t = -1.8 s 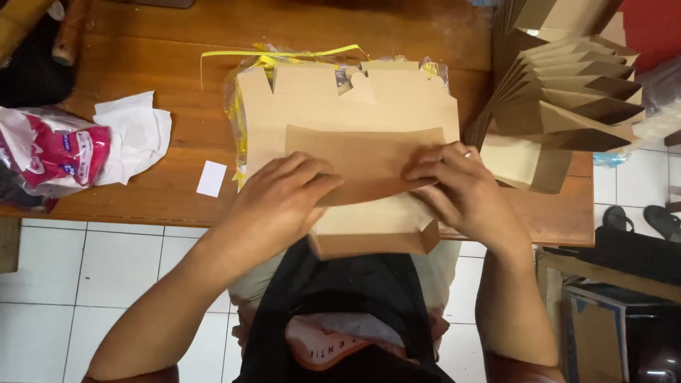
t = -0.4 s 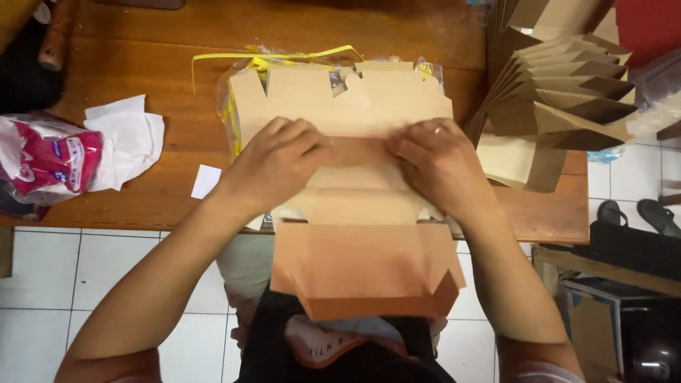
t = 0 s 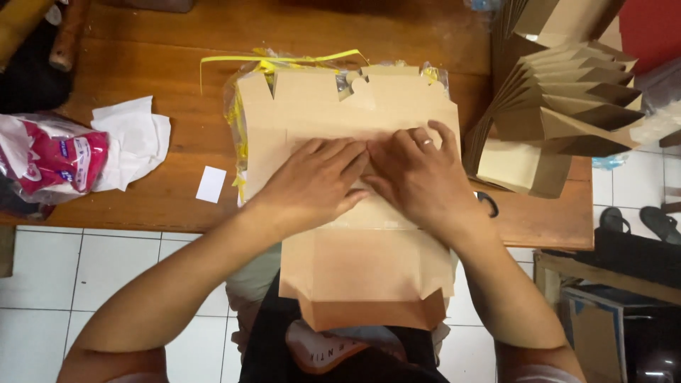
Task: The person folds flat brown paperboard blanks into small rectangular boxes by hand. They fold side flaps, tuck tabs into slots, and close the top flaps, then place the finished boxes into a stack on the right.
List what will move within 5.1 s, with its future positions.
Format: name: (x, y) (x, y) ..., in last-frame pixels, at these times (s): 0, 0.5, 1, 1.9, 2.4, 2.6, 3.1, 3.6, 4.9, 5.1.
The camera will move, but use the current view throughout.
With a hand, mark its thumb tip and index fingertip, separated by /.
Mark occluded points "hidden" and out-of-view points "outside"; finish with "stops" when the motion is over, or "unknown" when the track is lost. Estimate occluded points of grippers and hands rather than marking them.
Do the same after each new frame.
brown paperboard box blank: (365, 227) (366, 227) (370, 225) (371, 217) (357, 224) (361, 222) (364, 222) (366, 222) (362, 181) (364, 156)
left hand: (365, 195)/(364, 159) (345, 188)/(349, 148) (337, 180)/(329, 134) (314, 142)/(313, 101) (302, 129)/(323, 108) (301, 127)/(324, 110) (308, 123)/(336, 113) (311, 122)/(338, 116) (303, 133)/(292, 155) (306, 139)/(288, 96)
right hand: (365, 175)/(374, 146) (386, 176)/(385, 143) (393, 176)/(396, 141) (408, 164)/(413, 114) (410, 181)/(426, 179) (427, 157)/(429, 174) (424, 156)/(434, 156) (421, 152)/(428, 151) (426, 123)/(446, 97) (363, 227)/(366, 176)

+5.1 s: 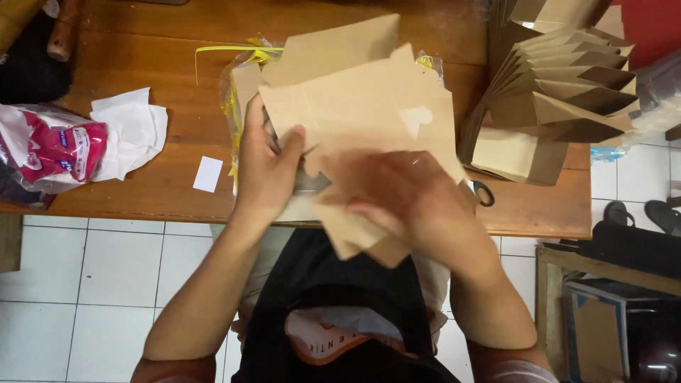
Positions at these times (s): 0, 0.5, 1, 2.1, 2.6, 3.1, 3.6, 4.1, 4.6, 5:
brown paperboard box blank: (356, 144) (380, 149) (373, 135) (375, 135) (376, 134) (372, 138) (372, 144) (372, 142) (369, 145) (372, 157)
left hand: (299, 127)/(280, 84) (312, 206)/(268, 136) (328, 230)/(319, 179) (329, 179)/(315, 148) (338, 205)/(324, 170) (347, 216)/(329, 176) (316, 185)/(325, 158) (328, 211)/(328, 203) (330, 156)/(326, 157) (346, 131)/(339, 89)
right hand: (355, 213)/(357, 162) (323, 217)/(332, 173) (377, 190)/(356, 181) (352, 185)/(351, 144) (352, 191)/(386, 137) (368, 242)/(376, 158) (382, 195)/(373, 191) (386, 190)/(397, 138) (374, 126)/(356, 67) (369, 148)/(384, 142)

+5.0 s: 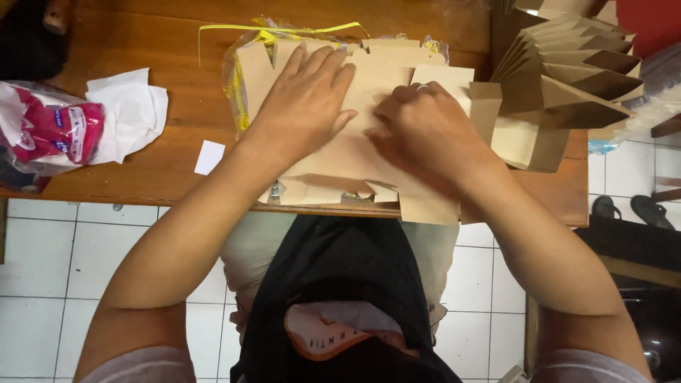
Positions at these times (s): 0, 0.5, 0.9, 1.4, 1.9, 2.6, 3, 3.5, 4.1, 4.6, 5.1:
left hand: (352, 115)/(347, 71) (353, 108)/(337, 46) (342, 121)/(340, 104) (342, 134)/(347, 113) (332, 140)/(339, 114) (328, 149)/(312, 88) (326, 149)/(313, 88) (327, 148)/(312, 88) (327, 149)/(314, 88) (328, 131)/(314, 90) (330, 61)/(331, 65)
right hand: (376, 132)/(390, 126) (363, 112)/(371, 59) (377, 118)/(374, 114) (373, 152)/(366, 113) (402, 152)/(395, 98) (459, 139)/(464, 111) (456, 141)/(457, 118) (456, 141)/(457, 118) (460, 143)/(462, 122) (465, 125)/(477, 93) (422, 129)/(427, 77)

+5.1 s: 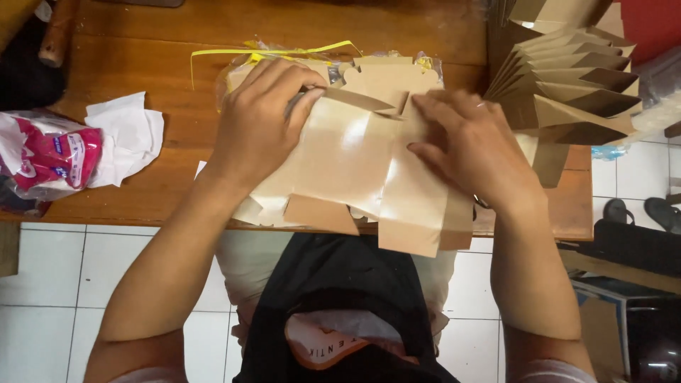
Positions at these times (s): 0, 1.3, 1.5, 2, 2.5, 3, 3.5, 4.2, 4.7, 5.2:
brown paperboard box blank: (362, 160) (357, 160) (353, 161) (352, 160) (346, 155) (332, 154) (335, 162) (320, 144) (338, 116) (388, 159)
left hand: (316, 87)/(317, 90) (321, 126)/(313, 104) (396, 213)/(393, 194) (408, 216)/(405, 200) (390, 191)/(390, 176) (382, 165)/(380, 159) (439, 97)/(408, 167) (407, 156)/(421, 125) (343, 44)/(337, 46) (345, 95)/(346, 71)
right hand: (415, 148)/(419, 95) (435, 128)/(436, 117) (436, 126)/(435, 120) (436, 131)/(435, 117) (457, 130)/(472, 100) (435, 141)/(443, 133) (448, 151)/(460, 153) (425, 132)/(433, 121) (494, 103)/(491, 87) (505, 97)/(510, 101)

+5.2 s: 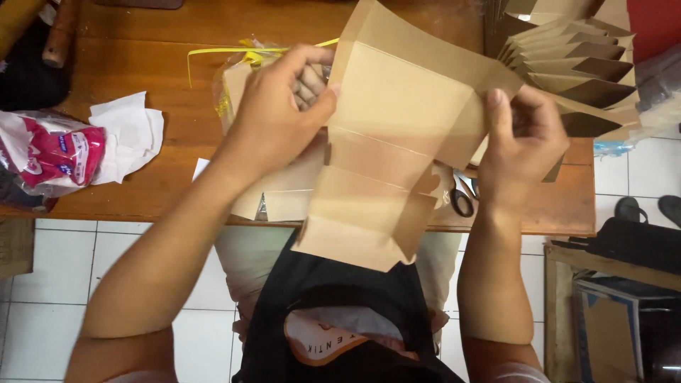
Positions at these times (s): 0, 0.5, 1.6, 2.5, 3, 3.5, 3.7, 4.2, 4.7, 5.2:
brown paperboard box blank: (381, 154) (380, 150) (367, 143) (363, 143) (363, 141) (357, 140) (351, 142) (355, 142) (368, 139) (368, 130)
left hand: (335, 90)/(337, 67) (318, 80)/(322, 88) (445, 151)/(437, 145) (439, 155)/(436, 141) (441, 152)/(438, 140) (430, 150)/(424, 142) (437, 144)/(427, 136) (435, 147)/(426, 132) (425, 137)/(420, 126) (426, 152)/(426, 126)
right hand: (498, 90)/(504, 94) (451, 115)/(474, 67) (469, 156)/(479, 158) (459, 140)/(464, 131) (453, 139)/(466, 133) (441, 143)/(447, 136) (448, 146)/(457, 135) (438, 142)/(447, 134) (433, 139)/(438, 133) (420, 141)/(426, 139)

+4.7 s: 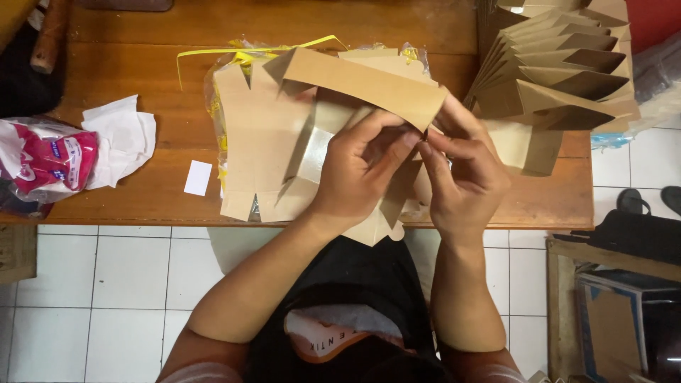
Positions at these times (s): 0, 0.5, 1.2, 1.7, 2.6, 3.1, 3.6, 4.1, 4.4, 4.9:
brown paperboard box blank: (356, 138) (356, 129) (348, 123) (354, 119) (358, 124) (349, 147) (363, 150) stops
left hand: (413, 135)/(409, 124) (414, 150)/(414, 124) (402, 131)/(401, 134) (395, 132)/(396, 109) (285, 107)/(305, 75) (329, 126)/(324, 103) (335, 129)/(350, 106) (349, 131)/(349, 115) (330, 133)/(339, 120) (344, 134)/(349, 124)
right hand: (421, 137)/(426, 131) (409, 139)/(414, 137) (407, 141)/(441, 120) (403, 127)/(454, 86) (375, 105)/(375, 105) (371, 106)/(378, 105) (375, 134)/(376, 119) (386, 123)/(393, 124) (367, 139)/(379, 134) (377, 139)/(385, 131)

